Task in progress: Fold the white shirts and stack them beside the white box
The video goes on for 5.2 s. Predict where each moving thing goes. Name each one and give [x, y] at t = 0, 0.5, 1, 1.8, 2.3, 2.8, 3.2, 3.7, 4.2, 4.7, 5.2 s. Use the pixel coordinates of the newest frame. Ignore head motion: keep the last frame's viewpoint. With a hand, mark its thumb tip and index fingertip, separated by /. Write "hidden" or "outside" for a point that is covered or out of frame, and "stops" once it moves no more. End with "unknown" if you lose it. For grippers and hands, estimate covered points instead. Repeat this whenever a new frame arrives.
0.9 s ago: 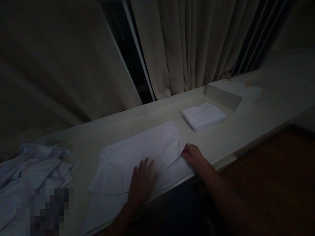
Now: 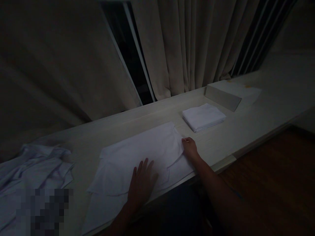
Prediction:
right hand: [183, 140]/[181, 142] [186, 145]/[186, 142] [188, 145]/[186, 146] [184, 145]/[186, 140] [185, 144]/[185, 142] [175, 143]/[177, 134] [169, 150]/[174, 140] [174, 126]/[175, 126] [166, 132]/[168, 129] [173, 161]/[174, 150] [172, 161]/[174, 149]

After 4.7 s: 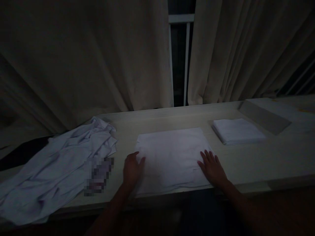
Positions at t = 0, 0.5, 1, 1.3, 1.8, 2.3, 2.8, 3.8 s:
left hand: [144, 158]/[139, 153] [136, 161]/[131, 165] [138, 158]/[140, 158] [141, 156]/[136, 158] unknown

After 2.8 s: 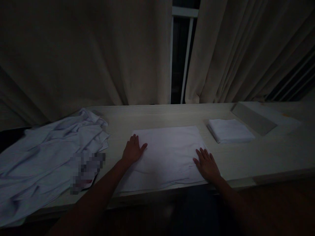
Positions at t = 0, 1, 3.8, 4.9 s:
white shirt: [165, 157] [163, 158] [172, 144] [172, 153]
left hand: [144, 146]/[137, 138] [141, 143]/[135, 136] [140, 141]/[139, 147] unknown
right hand: [195, 161]/[197, 151] [196, 159]/[197, 150] [203, 142]/[204, 143] [212, 154]/[208, 153]

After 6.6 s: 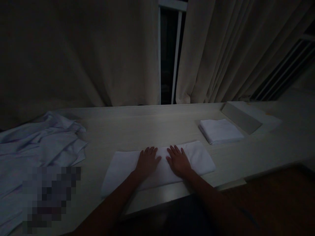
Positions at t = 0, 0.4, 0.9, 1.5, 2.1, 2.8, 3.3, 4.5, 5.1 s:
left hand: [159, 156]/[157, 148] [155, 149]/[154, 147] [158, 167]/[158, 155] [138, 157]/[137, 148] [138, 157]/[137, 149] [137, 157]/[136, 149] [138, 156]/[136, 148] [129, 177]/[133, 163] [132, 173]/[129, 161]
right hand: [168, 157]/[168, 149] [170, 156]/[169, 148] [165, 165]/[166, 153] [191, 153]/[191, 145] [146, 175]/[149, 158] [189, 165]/[189, 153] [198, 160]/[197, 152] [201, 160]/[199, 152] [199, 162]/[197, 153]

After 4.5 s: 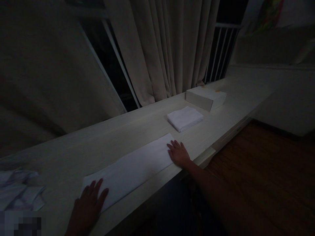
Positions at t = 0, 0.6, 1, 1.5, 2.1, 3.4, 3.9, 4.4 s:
left hand: [103, 199]/[106, 184] [105, 194]/[100, 183] [105, 193]/[100, 183] [104, 193]/[99, 184] [104, 194]/[99, 184] [100, 182]/[94, 176] [100, 183]/[94, 175] [92, 192]/[88, 181]
right hand: [169, 151]/[168, 145] [169, 153]/[167, 146] [169, 153]/[167, 146] [164, 151]/[164, 144] [129, 170]/[128, 161] [141, 153]/[143, 142] [146, 159]/[145, 150] [164, 156]/[161, 147]

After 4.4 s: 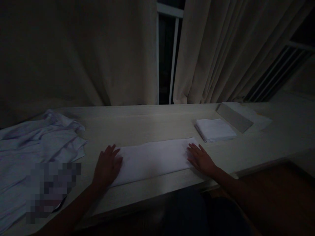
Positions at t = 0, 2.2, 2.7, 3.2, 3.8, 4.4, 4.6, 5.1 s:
white shirt: [154, 159] [158, 168] [157, 169] [158, 166] stops
right hand: [190, 158]/[188, 148] [201, 161]/[202, 161] [202, 159]/[205, 157] [174, 178]/[172, 173] [170, 178]/[171, 177] [173, 181]/[173, 180] [173, 181]/[173, 180] [174, 181]/[174, 182]

